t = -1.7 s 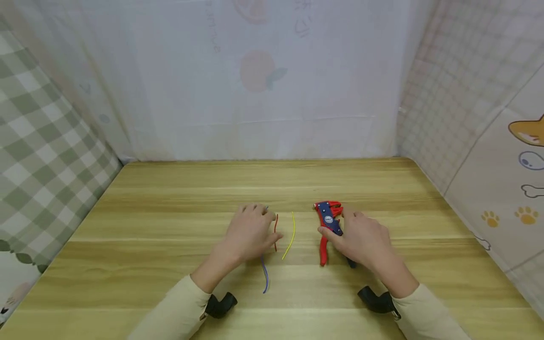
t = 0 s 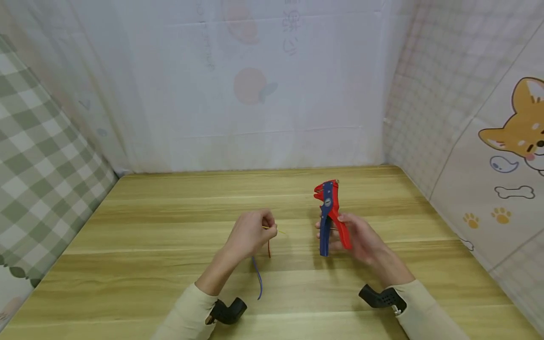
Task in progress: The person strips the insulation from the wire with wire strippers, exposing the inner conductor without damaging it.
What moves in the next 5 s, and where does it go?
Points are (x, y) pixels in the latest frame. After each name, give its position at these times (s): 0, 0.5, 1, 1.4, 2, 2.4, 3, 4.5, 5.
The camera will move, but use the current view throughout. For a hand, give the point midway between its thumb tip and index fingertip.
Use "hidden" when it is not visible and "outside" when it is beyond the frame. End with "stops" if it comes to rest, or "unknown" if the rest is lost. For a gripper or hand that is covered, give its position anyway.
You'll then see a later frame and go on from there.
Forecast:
yellow wire: (274, 230) (277, 237) (270, 217) (272, 203) (275, 197) (275, 195) (277, 200) stops
left hand: (279, 232) (277, 233) (272, 218) (267, 206) (265, 202) (264, 201) (270, 205) (274, 211) (271, 212)
right hand: (333, 216) (331, 215) (324, 225) (322, 228) (320, 231) stops

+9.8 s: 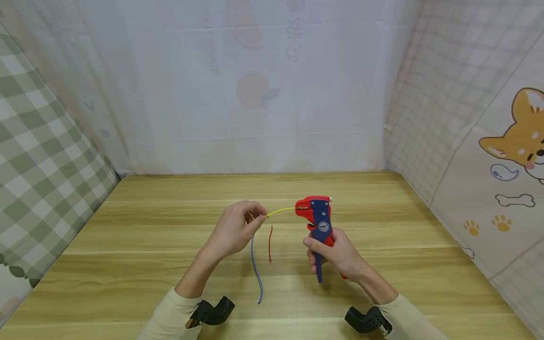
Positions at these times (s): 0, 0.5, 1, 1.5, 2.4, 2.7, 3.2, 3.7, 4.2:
red and blue wire stripper: (323, 229) (323, 229) (323, 229) (325, 230) (338, 217) (342, 215) (339, 217) (336, 219) (335, 220)
yellow wire: (276, 212) (276, 211) (276, 211) (275, 212) (272, 217) (274, 230) (271, 242) (276, 247) (277, 251)
left hand: (270, 220) (270, 219) (269, 220) (270, 221) (271, 228) (277, 240) stops
right hand: (312, 246) (312, 245) (312, 245) (314, 245) (328, 226) (332, 222) (329, 224) (326, 227) (325, 227)

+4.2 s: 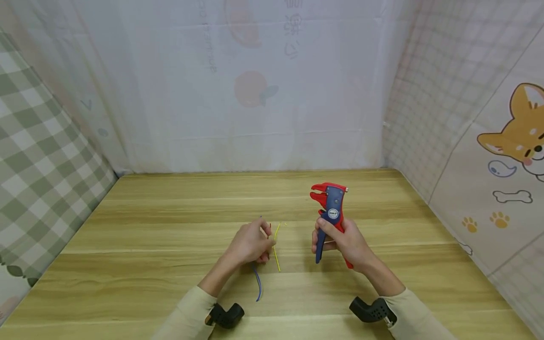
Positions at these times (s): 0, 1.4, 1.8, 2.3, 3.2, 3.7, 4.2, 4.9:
red and blue wire stripper: (333, 217) (328, 220) (328, 220) (327, 221) (322, 227) (320, 228) stops
short red wire: hidden (269, 241) (267, 232) (271, 221) (272, 210) (275, 211) stops
left hand: (277, 242) (266, 252) (265, 242) (271, 223) (270, 214) (271, 215) stops
right hand: (323, 225) (318, 229) (318, 229) (317, 230) (313, 241) (312, 243) stops

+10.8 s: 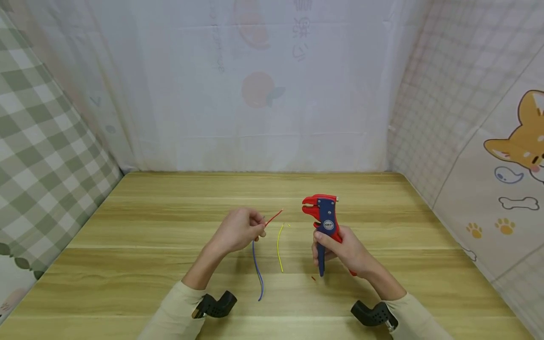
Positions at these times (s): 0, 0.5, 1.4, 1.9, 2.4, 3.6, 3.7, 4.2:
short red wire: (269, 222) (268, 227) (268, 237) (271, 239) stops
long blue wire: (254, 258) (254, 258) (254, 258) (254, 258) (254, 258) (239, 249) (239, 245) (231, 221)
left hand: (269, 231) (268, 237) (269, 246) (272, 245) (273, 241) (243, 239) (243, 236) (248, 209)
right hand: (320, 241) (320, 240) (317, 243) (316, 243) (316, 243) (320, 231) (321, 230) (318, 226)

